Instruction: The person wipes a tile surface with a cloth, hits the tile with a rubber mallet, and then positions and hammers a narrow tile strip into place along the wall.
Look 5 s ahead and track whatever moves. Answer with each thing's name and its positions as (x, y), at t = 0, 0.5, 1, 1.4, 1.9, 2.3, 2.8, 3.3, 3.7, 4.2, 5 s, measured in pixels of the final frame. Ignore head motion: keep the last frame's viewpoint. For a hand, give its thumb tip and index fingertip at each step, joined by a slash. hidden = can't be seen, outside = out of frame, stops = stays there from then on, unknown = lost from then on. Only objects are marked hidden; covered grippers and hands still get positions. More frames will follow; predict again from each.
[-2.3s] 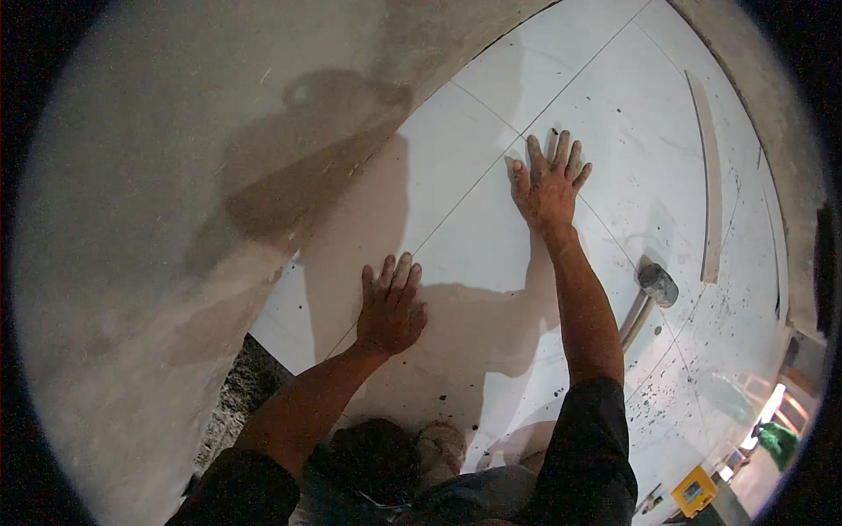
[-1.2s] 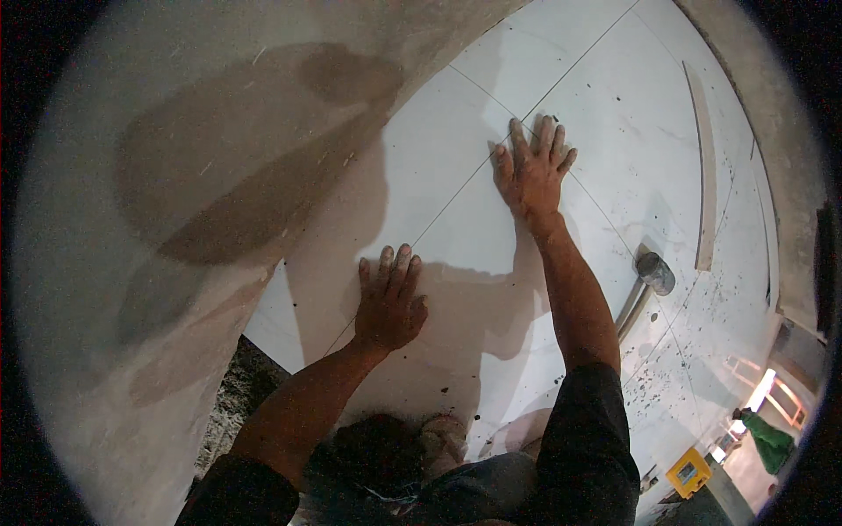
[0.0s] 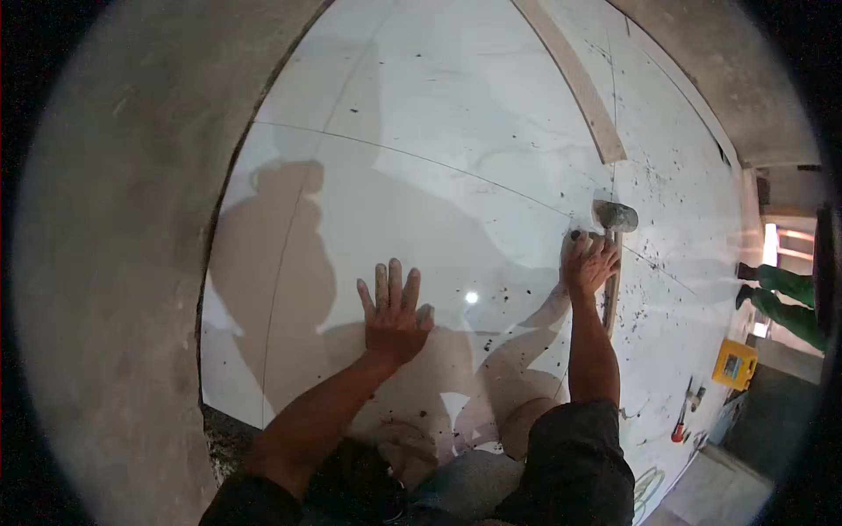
long narrow tile strip: (576, 72) (576, 72) (572, 97) (523, 91) (729, 376) outside (415, 388) (408, 292) (371, 321) (338, 371) (331, 387)
dark crumpled cloth: (358, 473) (358, 473) (358, 473) (358, 473) (358, 473) (379, 486) (344, 521) stops
left hand: (419, 309)/(403, 271) (445, 309)/(427, 272) (454, 300)/(435, 263) (400, 300)/(379, 260) (287, 399)/(252, 391) (410, 479)/(409, 467) (264, 510)/(251, 501) (295, 507)/(283, 517) unknown
right hand: (583, 236)/(595, 232) (607, 155)/(609, 146) (578, 131)/(581, 132) (553, 139)/(551, 133) (698, 405)/(740, 371) outside (426, 420)/(450, 401) (411, 311)/(431, 297) (389, 345)/(403, 328) (373, 408)/(383, 384) (356, 411)/(366, 403)

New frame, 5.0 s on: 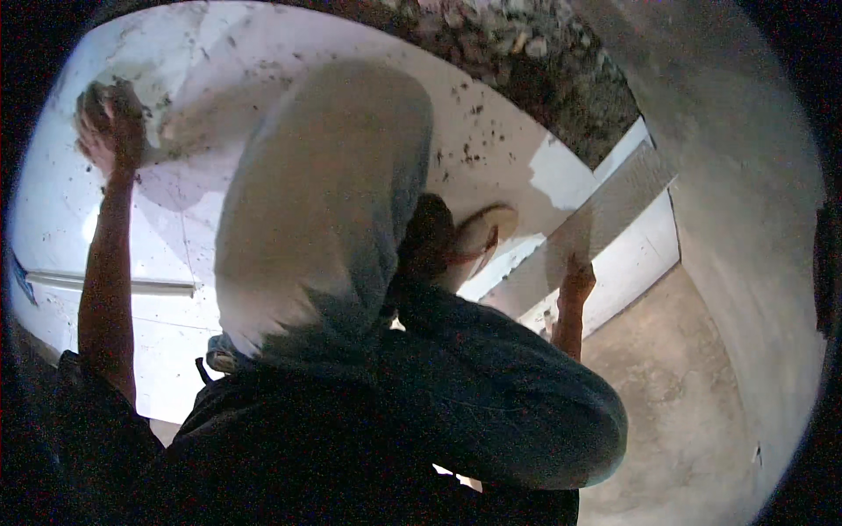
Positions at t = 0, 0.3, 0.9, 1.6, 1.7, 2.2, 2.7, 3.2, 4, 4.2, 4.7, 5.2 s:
rubber mallet with wooden handle: (549, 322) (549, 322) (549, 322) (549, 322) (549, 322) (549, 322) (549, 346) (610, 352) (639, 258) (635, 248) (633, 244) (619, 255)
left hand: (127, 91)/(105, 78) (127, 90)/(100, 80) (123, 95)/(106, 79) (235, 190)/(234, 124) (260, 205)/(238, 136) (556, 274)/(590, 256) (548, 275)/(574, 251) (549, 283)/(573, 250) (551, 291)/(579, 262) stops
right hand: (568, 258)/(567, 262) (574, 254)/(574, 251) (572, 254)/(578, 252) (539, 327)/(548, 321) (523, 344)/(523, 333) (573, 326)/(568, 321) (541, 315)/(534, 314) (597, 335)/(592, 335) (612, 271)/(600, 272) (614, 267)/(605, 269) (615, 269)/(598, 269) (600, 278)/(586, 279)

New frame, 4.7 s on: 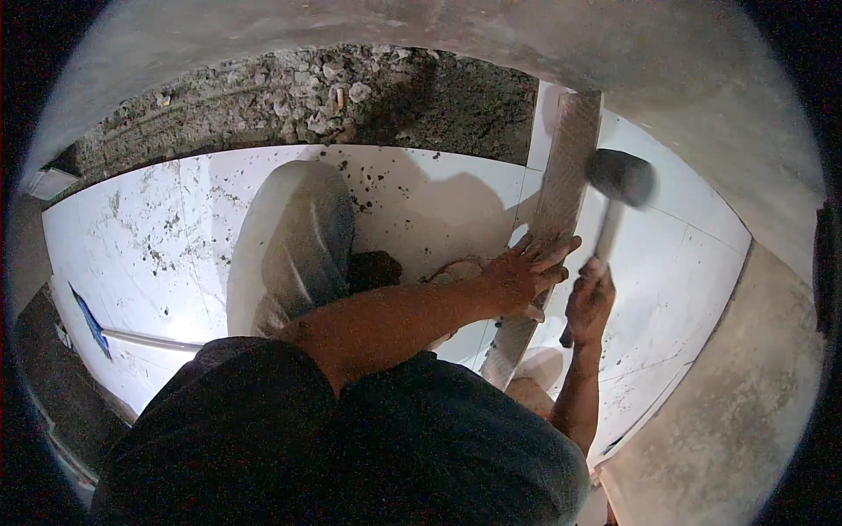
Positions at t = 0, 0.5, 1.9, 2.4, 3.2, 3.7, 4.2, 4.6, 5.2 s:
long narrow tile strip: (553, 230) (554, 231) (553, 230) (550, 229) (625, 247) (651, 256) (663, 261) stops
rubber mallet with wooden handle: (610, 221) (606, 245) (612, 267) (617, 273) (631, 310) (667, 302) (678, 306) (705, 283) (704, 256)
left hand: (537, 321)/(563, 274) (538, 320)/(561, 274) (535, 321)/(561, 277) (537, 315)/(562, 274) (627, 261)/(639, 247) (656, 271)/(667, 259) (665, 279)/(679, 268) (667, 280)/(680, 268) (663, 273)/(674, 261)
right hand: (603, 262)/(588, 274) (592, 283)/(585, 293) (582, 295)/(578, 298) (578, 298)/(578, 303) (596, 326)/(602, 338) (633, 321)/(638, 335) (646, 322)/(647, 341) (688, 304)/(668, 311) (686, 269)/(668, 280)

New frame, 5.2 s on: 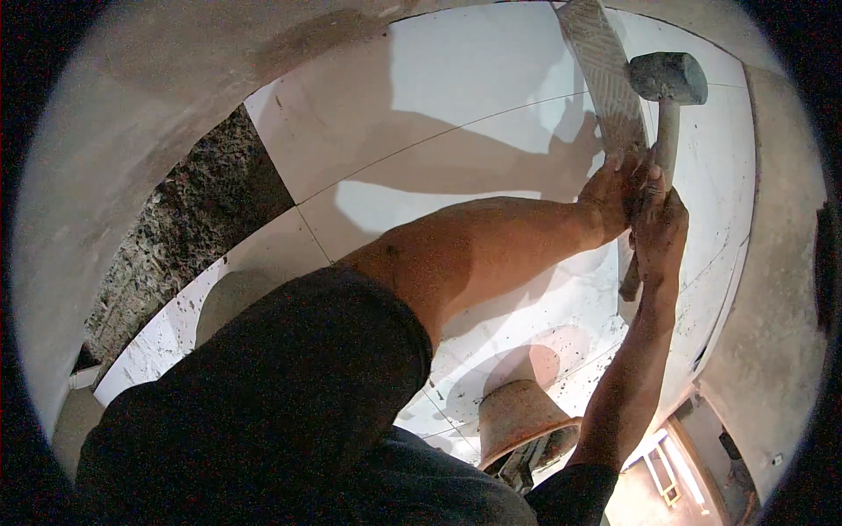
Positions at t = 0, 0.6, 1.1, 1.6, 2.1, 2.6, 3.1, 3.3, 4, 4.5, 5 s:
long narrow tile strip: (628, 151) (626, 149) (622, 148) (625, 147) (624, 149) (620, 145) (626, 149) (624, 150) (620, 147) (626, 164) (622, 169)
rubber mallet with wooden handle: (667, 138) (719, 173) (680, 145) (699, 159) (720, 178) (700, 150) (699, 148) (701, 158) (694, 159) (699, 276) (561, 299)
left hand: (635, 179)/(643, 154) (641, 204)/(650, 175) (647, 198)/(649, 173) (639, 189)/(640, 170) (640, 194)/(642, 173) (645, 196)/(649, 166) (644, 194)/(656, 167) (638, 197)/(654, 174) (638, 199)/(649, 171) (630, 207)/(650, 181) (609, 185)/(650, 175)
right hand: (658, 168)/(642, 193) (683, 198)/(659, 210) (658, 189)/(645, 195) (674, 188)/(656, 202) (684, 194)/(661, 204) (668, 187)/(655, 192) (665, 176)/(654, 180) (667, 190)/(660, 193) (663, 194)/(653, 207) (650, 269)/(625, 283) (521, 300)/(511, 312)

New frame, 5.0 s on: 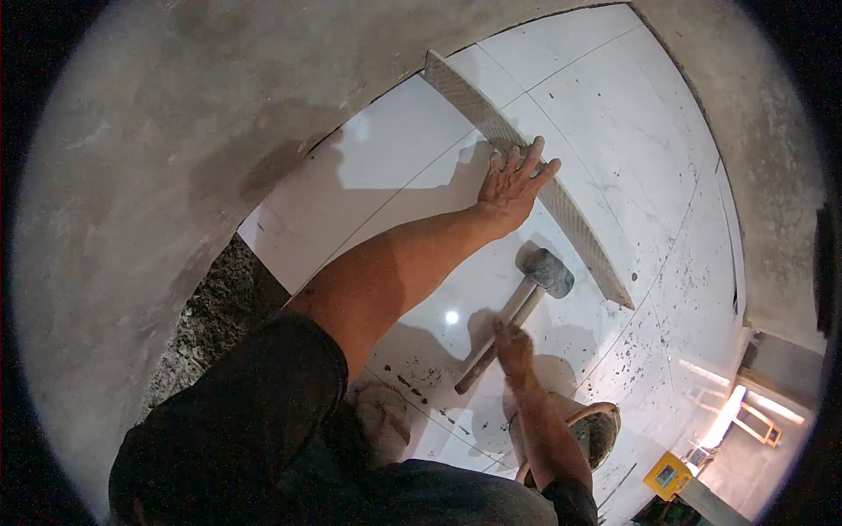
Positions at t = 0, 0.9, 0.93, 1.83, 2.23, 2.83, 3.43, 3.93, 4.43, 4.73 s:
long narrow tile strip: (539, 171) (602, 197) (598, 191) (588, 143) (582, 137) (583, 147) stops
rubber mallet with wooden handle: (526, 302) (506, 292) (506, 292) (506, 292) (506, 292) (502, 288) (616, 162) (590, 198) (591, 167) (592, 141)
left hand: (527, 190)/(557, 161) (403, 230)/(388, 187) (404, 234)/(391, 190) (406, 244)/(405, 202) (404, 244)/(405, 209) (488, 162)/(486, 123) unknown
right hand: (501, 321)/(501, 335) (621, 231)/(625, 233) (620, 228)/(624, 230) (622, 178)/(630, 180) (620, 174)/(646, 174) (471, 293)/(484, 304) (598, 193)/(605, 194) (602, 139)/(602, 146) (584, 126)/(592, 133) (578, 118)/(581, 130)

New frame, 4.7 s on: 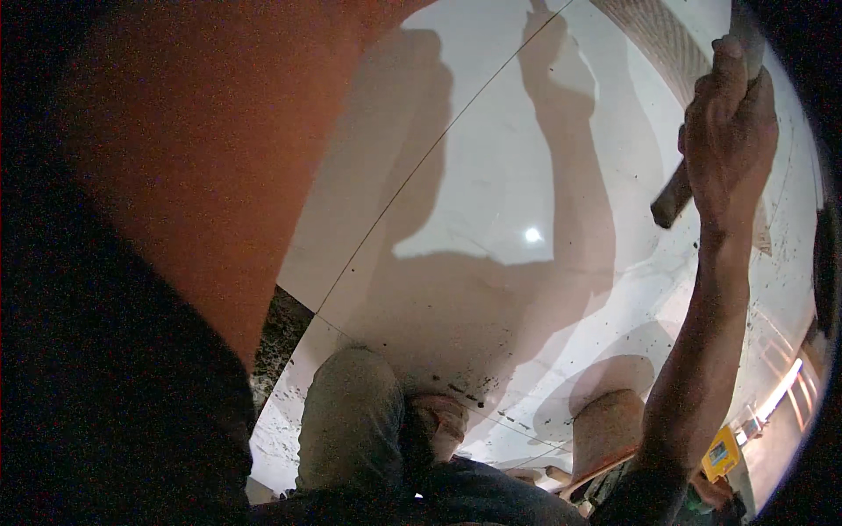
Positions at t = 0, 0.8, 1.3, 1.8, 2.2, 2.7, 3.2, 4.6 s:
long narrow tile strip: (678, 59) (678, 59) (678, 59) (678, 59) (678, 59) (678, 59) (678, 59) (496, 180)
rubber mallet with wooden handle: (730, 92) (678, 53) (680, 57) (696, 51) (705, 61) (633, 306) (610, 316) (610, 316)
right hand: (713, 49)/(708, 65) (675, 55)/(677, 75) (683, 47)/(679, 81) (685, 36)/(680, 75) (699, 61)/(688, 77) (604, 319)/(583, 349) (717, 283)/(717, 273) (573, 243)/(588, 214)

